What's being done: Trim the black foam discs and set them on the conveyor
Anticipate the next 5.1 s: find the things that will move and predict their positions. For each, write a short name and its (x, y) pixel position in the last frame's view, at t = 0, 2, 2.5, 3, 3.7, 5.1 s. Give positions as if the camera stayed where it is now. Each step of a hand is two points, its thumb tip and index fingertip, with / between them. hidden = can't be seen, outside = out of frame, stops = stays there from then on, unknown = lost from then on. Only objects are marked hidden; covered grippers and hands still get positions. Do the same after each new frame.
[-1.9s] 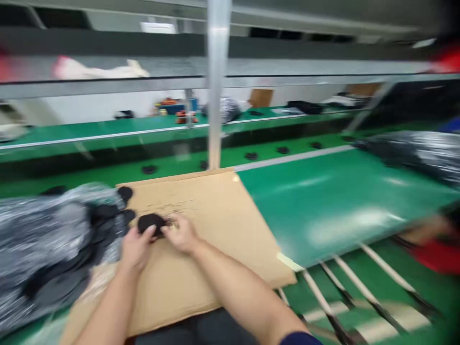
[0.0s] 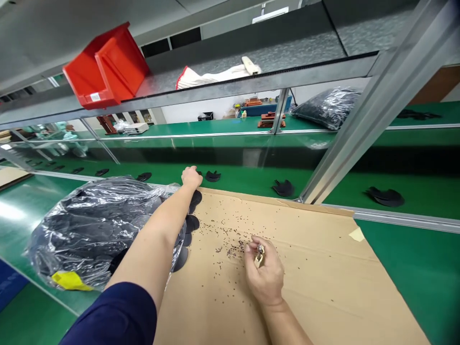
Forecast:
cream-handled cutting pliers: (259, 255) hidden (245, 251) (243, 255) (245, 253) (235, 264)
black semicircular piece: (198, 174) hidden (209, 240) (218, 241) (218, 239) (219, 254)

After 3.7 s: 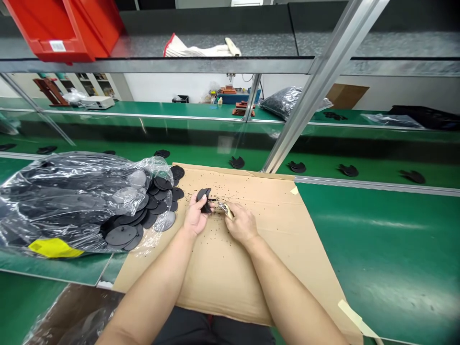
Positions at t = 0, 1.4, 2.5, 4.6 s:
cream-handled cutting pliers: (225, 209) (218, 217) (231, 206) (196, 184)
black semicircular piece: (204, 199) (205, 210) (202, 206) (222, 207)
left hand: (209, 196)/(203, 193) (211, 199)/(212, 197) (206, 197)/(208, 195) (224, 216)/(223, 206)
right hand: (230, 215)/(223, 206) (224, 223)/(214, 212) (223, 216)/(218, 207) (203, 190)/(198, 188)

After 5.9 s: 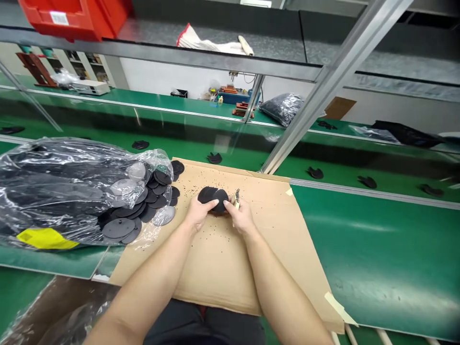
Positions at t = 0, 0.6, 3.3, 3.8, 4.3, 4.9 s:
black semicircular piece: hidden hidden hidden hidden (224, 162) (215, 201)

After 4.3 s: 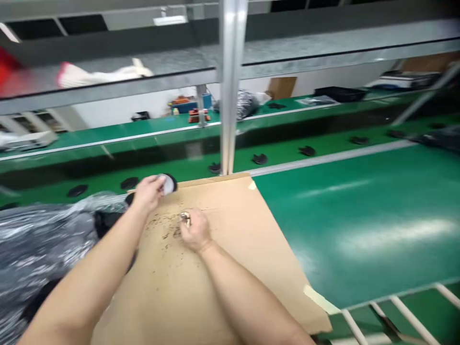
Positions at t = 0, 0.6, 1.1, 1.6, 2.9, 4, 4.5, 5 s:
cream-handled cutting pliers: (185, 218) (182, 227) (173, 232) (176, 232) (169, 245) hidden (179, 229) (182, 196)
black semicircular piece: (167, 184) (164, 230) (151, 224) (152, 225) (150, 241) hidden (148, 228) (145, 221)
left hand: (164, 181)/(159, 181) (163, 240)/(166, 227) (155, 232)/(153, 231) (155, 232)/(154, 232) (154, 228)/(155, 225) unknown
right hand: (179, 221)/(178, 217) (173, 233)/(174, 226) (171, 235)/(171, 228) (180, 233)/(176, 229) (171, 248)/(170, 247) unknown

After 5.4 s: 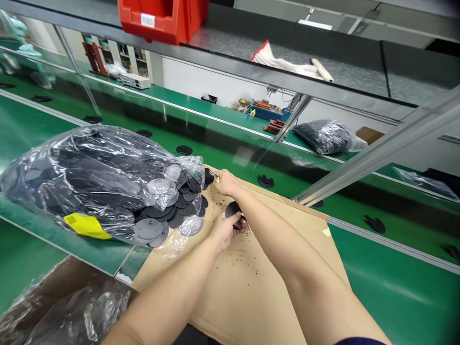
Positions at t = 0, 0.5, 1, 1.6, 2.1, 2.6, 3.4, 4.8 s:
cream-handled cutting pliers: (216, 177) (212, 169) (274, 215) (258, 235) (271, 234) (264, 232) (262, 242) (277, 234)
black semicircular piece: (234, 213) (229, 217) (233, 209) (236, 216) (242, 222) (241, 224) (242, 225) hidden
black round disc: (208, 176) (207, 174) (255, 213) (245, 241) (254, 230) (253, 233) (245, 230) hidden
left hand: (244, 212)/(239, 213) (242, 217)/(239, 215) (246, 214)/(242, 206) (250, 229)/(243, 210) (255, 234)/(250, 217) (254, 234)/(250, 221) (247, 223)/(243, 214) (254, 176)/(248, 168)
right hand: (215, 183)/(213, 178) (207, 174)/(209, 166) (261, 212)/(265, 202) (250, 238)/(248, 234) (260, 228)/(258, 229) (254, 229)/(252, 232) (255, 237)/(250, 230) (275, 221)/(272, 222)

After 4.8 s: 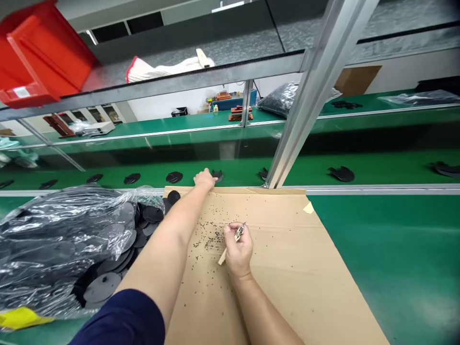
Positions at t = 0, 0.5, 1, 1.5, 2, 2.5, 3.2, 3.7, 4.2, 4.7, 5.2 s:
cream-handled cutting pliers: (234, 241) (225, 235) (200, 256) (198, 251) (198, 248) (202, 248) (195, 258) (194, 257) (200, 252) (204, 250) (136, 240)
black semicircular piece: (216, 176) (198, 189) (170, 244) (173, 243) (173, 242) (177, 238) (176, 245) (178, 249) (174, 246) (182, 234) hidden
left hand: (217, 177)/(210, 171) (200, 188)/(196, 185) (171, 240)/(172, 227) (176, 240)/(176, 226) (176, 241)/(176, 227) (175, 234)/(175, 227) (180, 234)/(182, 232) (181, 237)/(184, 232) (179, 234)/(183, 233) (178, 232)/(181, 227) unknown
right hand: (227, 226)/(229, 227) (211, 232)/(224, 221) (192, 261)/(194, 241) (198, 255)/(193, 241) (205, 253)/(196, 241) (203, 255)/(197, 241) (197, 263)/(190, 248) (199, 264)/(191, 251) (194, 260)/(189, 250) (193, 246)/(195, 238) (145, 241)/(138, 244)

